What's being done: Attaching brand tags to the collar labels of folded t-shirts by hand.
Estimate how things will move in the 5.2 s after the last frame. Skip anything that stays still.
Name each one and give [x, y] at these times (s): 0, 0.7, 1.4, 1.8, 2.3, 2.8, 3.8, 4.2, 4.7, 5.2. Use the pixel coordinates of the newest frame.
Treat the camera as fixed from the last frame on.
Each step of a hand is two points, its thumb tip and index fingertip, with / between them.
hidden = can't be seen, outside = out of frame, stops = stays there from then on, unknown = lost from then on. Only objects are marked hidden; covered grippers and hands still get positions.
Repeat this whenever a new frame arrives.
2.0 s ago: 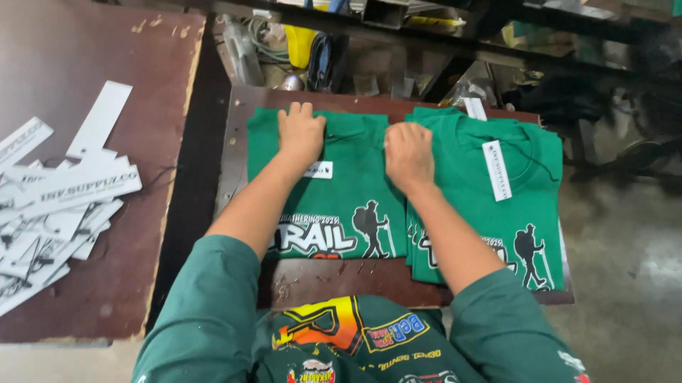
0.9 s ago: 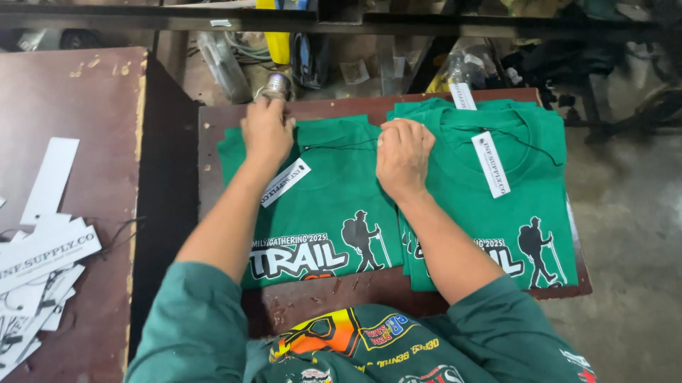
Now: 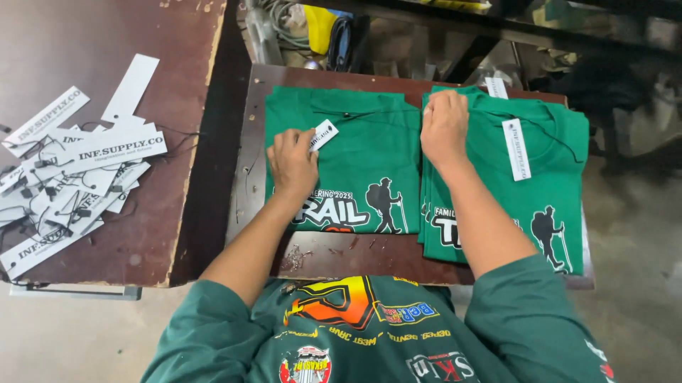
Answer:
folded green t-shirt: [343, 165] [343, 165] [333, 167] [331, 168] [324, 169] [321, 179] [323, 180] [329, 175] stops
left hand: [315, 157]/[313, 135] [367, 248]/[362, 199] [329, 208]/[334, 203] [337, 209]/[342, 193] [367, 204]/[371, 185] [341, 223]/[350, 203] [303, 250]/[313, 216] [279, 243]/[292, 216] [323, 258]/[327, 221] [286, 247]/[297, 223]
right hand: [429, 108]/[432, 112] [452, 123]/[451, 125] [411, 220]/[405, 217] [413, 196]/[384, 186] [402, 177]/[376, 167] [409, 174]/[425, 161] [378, 170]/[398, 141] [385, 170]/[404, 141] stops

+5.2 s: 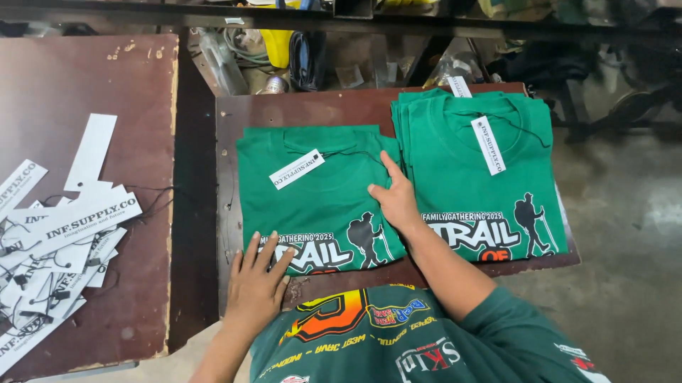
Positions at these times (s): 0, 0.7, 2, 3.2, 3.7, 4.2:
folded green t-shirt: [318, 200] [314, 199] [367, 129] [478, 172] [480, 178] [480, 178]
white brand tag with black string: [297, 169] [297, 169] [333, 113] [470, 129] stops
left hand: [285, 278]/[292, 252] [284, 279]/[300, 256] [312, 216]/[332, 194] [459, 256]/[465, 229] [455, 143]/[455, 108] [451, 137]/[438, 99]
right hand: [371, 186]/[384, 154] [368, 186]/[384, 153] [418, 86]/[420, 26] [552, 153]/[570, 125] [473, 159]/[492, 125] [476, 163]/[501, 133]

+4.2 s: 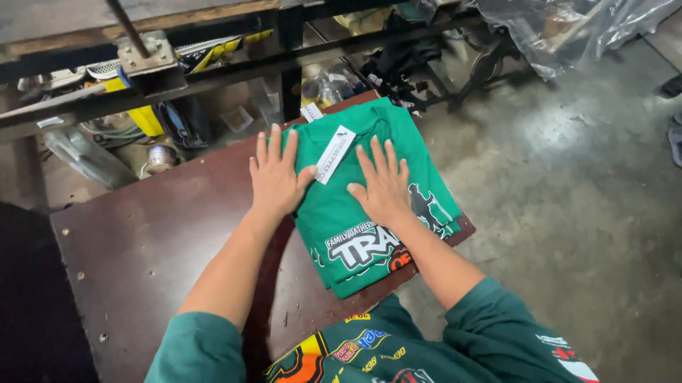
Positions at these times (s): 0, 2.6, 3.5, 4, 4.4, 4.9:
stack of folded green t-shirts: hidden hidden hidden [208, 234] [188, 264] [204, 268]
left hand: [315, 171]/[290, 139] [217, 294]/[179, 276] [289, 114]/[282, 93] [115, 182]/[155, 155] [79, 256]/[111, 235] [60, 272]/[87, 260]

